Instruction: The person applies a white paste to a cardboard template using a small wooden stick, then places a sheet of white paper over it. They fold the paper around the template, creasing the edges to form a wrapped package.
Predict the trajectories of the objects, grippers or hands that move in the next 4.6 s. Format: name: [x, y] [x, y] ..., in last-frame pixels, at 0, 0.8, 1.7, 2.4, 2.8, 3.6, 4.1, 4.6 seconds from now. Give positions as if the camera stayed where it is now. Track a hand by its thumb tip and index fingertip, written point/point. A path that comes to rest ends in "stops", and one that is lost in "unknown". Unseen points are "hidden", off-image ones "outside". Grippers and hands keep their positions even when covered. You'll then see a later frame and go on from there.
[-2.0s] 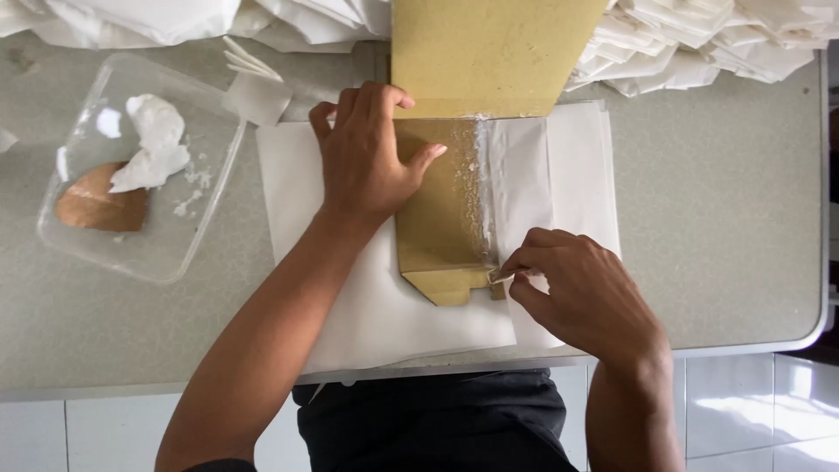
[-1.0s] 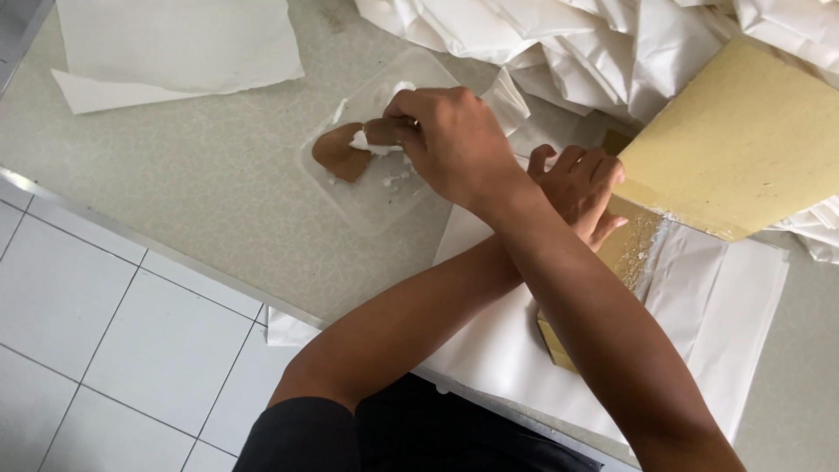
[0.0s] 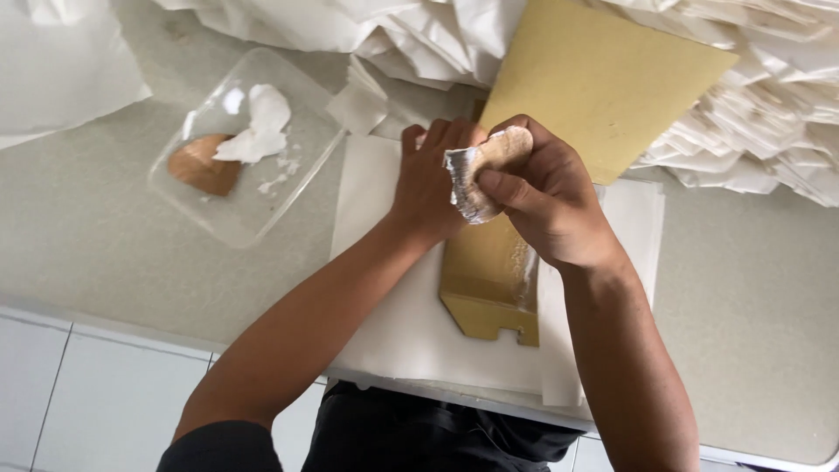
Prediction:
small brown paste scraper: [485, 170] [592, 197] [559, 314] [565, 277] [557, 294] [563, 291] [552, 262] [546, 288]
left hand: [493, 176]/[480, 147] [493, 188]/[483, 150] [492, 194]/[484, 149] [503, 188]/[480, 152] [501, 191]/[480, 152] [501, 189]/[480, 151] [510, 185]/[481, 150] [503, 189]/[481, 150]
right hand: [487, 178]/[493, 162] [576, 202]/[592, 181] [551, 309]/[560, 297] [561, 279]/[569, 275] [551, 294]/[557, 288] [552, 296]/[546, 284] [559, 271]/[540, 261] [547, 292]/[531, 283]

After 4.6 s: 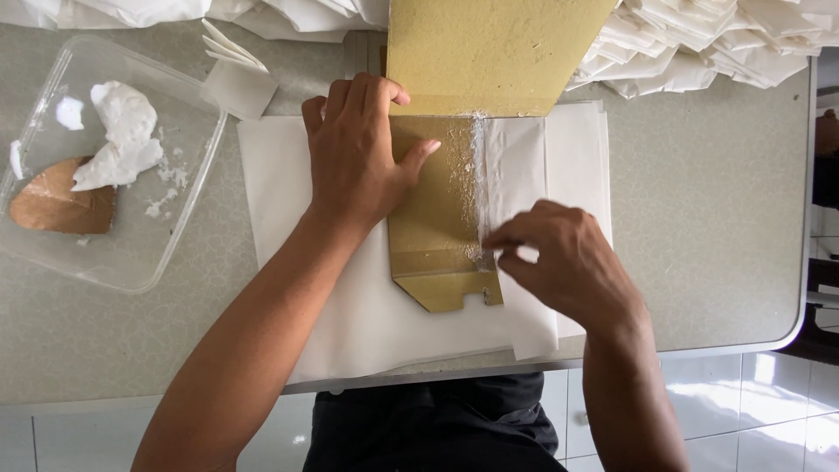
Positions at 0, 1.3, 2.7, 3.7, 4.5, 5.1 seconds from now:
small brown paste scraper: [502, 244] [515, 305] [526, 285] [508, 283] [512, 314] [495, 270]
right hand: [504, 248]/[485, 242] [502, 306]/[493, 302] [523, 298]/[539, 305] [510, 285]/[496, 281] [499, 318]/[494, 312] [495, 265]/[479, 257]

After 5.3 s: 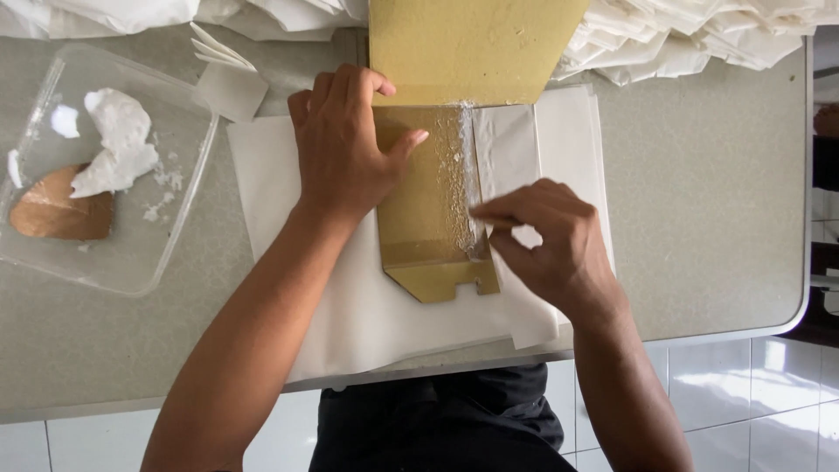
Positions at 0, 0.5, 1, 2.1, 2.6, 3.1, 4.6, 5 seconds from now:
small brown paste scraper: [493, 218] [377, 157] [72, 169] [537, 226] [520, 272] [518, 312] [514, 304] [546, 307]
right hand: [488, 225]/[476, 217] [393, 160]/[376, 162] [120, 150]/[94, 166] [534, 228]/[562, 233] [535, 267]/[525, 297] [529, 316]/[522, 339] [525, 309]/[506, 324] [536, 319]/[537, 306]

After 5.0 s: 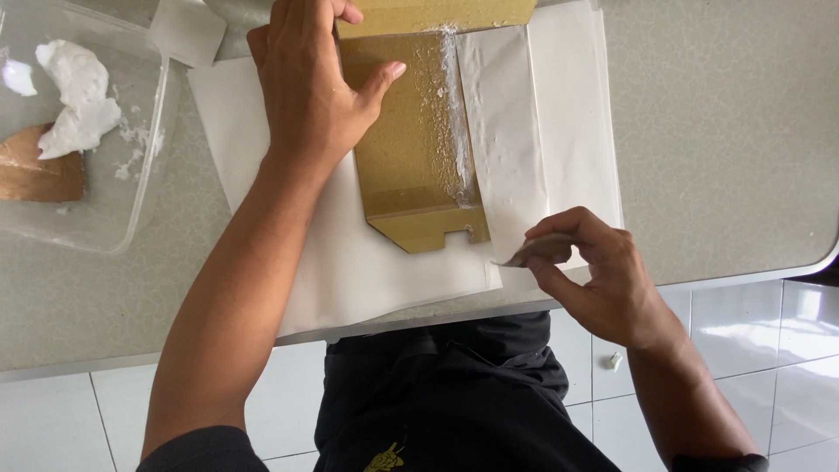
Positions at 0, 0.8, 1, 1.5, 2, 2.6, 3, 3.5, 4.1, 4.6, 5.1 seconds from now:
small brown paste scraper: [537, 250] [493, 242] [494, 241] [504, 264] [505, 254] [508, 268] [500, 244] [504, 241] [452, 236] [89, 158] [131, 194]
left hand: [406, 63]/[348, 31] [405, 68]/[350, 32] [406, 69]/[342, 11] [405, 69]/[343, 24] [405, 67]/[350, 29] [405, 67]/[351, 28] [409, 63]/[349, 27] [403, 66]/[350, 27] [401, 62]/[343, 22] [398, 65]/[344, 25] [396, 72]/[357, 27]
right hand: [527, 264]/[527, 250] [494, 245]/[476, 234] [497, 242]/[474, 235] [505, 265]/[484, 270] [501, 258]/[485, 255] [501, 268]/[489, 271] [494, 249]/[485, 244] [487, 236]/[487, 236] [442, 230]/[417, 199] [64, 133]/[80, 142] [266, 104]/[356, 120]

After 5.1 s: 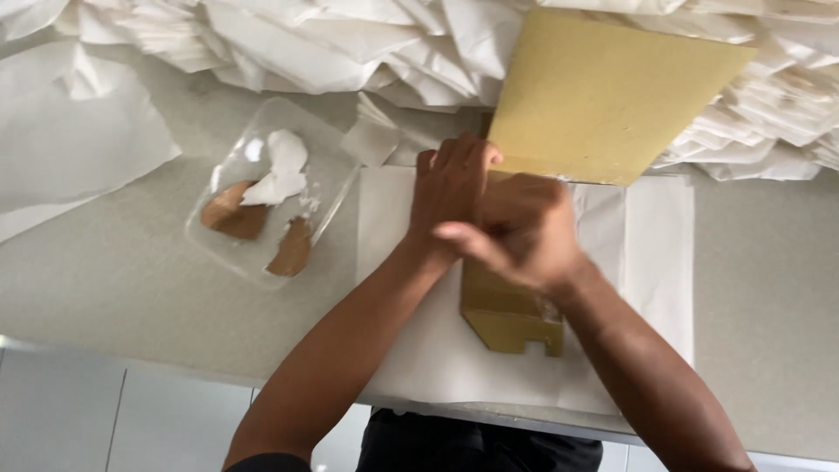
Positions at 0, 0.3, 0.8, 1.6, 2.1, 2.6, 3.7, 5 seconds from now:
white wrapping paper sheet: [451, 299] [451, 299] [451, 299] [464, 291] [472, 293] [483, 291] [506, 296] [545, 298]
left hand: [511, 198]/[492, 163] [516, 198]/[497, 162] [506, 178]/[485, 152] [446, 205]/[451, 167] [436, 193]/[430, 163] [467, 190]/[450, 166] [559, 206]/[547, 191] [581, 196]/[570, 194]
right hand: [443, 221]/[494, 240] [684, 156]/[677, 186] [620, 154]/[656, 165] [607, 165]/[662, 158] [599, 182]/[660, 154] [602, 178]/[646, 157] [618, 192]/[625, 183] [622, 189]/[629, 183]

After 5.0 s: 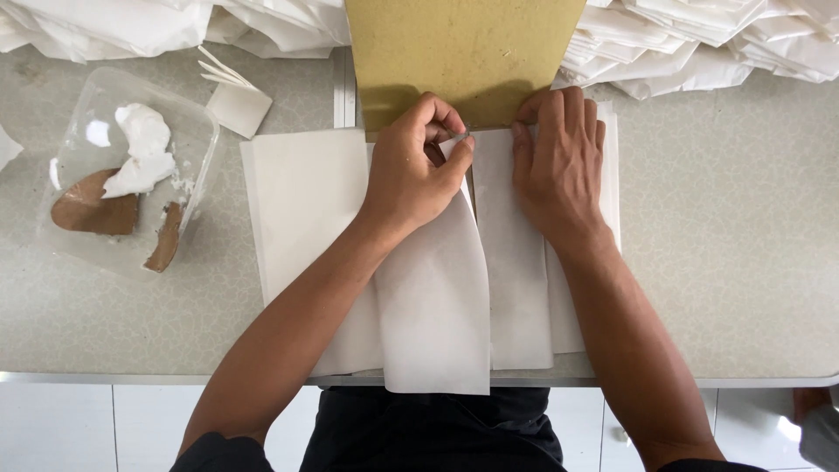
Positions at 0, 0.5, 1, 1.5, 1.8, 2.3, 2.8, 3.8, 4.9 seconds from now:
white wrapping paper sheet: [439, 262] [441, 263] [449, 263] [452, 264] [451, 264] [449, 265] [455, 263] [456, 262] [452, 254]
left hand: [468, 143]/[455, 142] [470, 143]/[458, 141] [478, 145]/[468, 140] [478, 140]/[467, 137] [475, 147]/[471, 142] [471, 148]/[466, 139] [471, 138]/[466, 128] [454, 236]/[471, 214] [494, 294]/[495, 276]
right hand: [521, 127]/[529, 120] [523, 130]/[529, 119] [518, 139]/[529, 121] [512, 143]/[525, 125] [514, 144]/[524, 127] [513, 143]/[524, 126] [512, 144]/[524, 128] [517, 140]/[525, 125] [521, 142]/[528, 126]

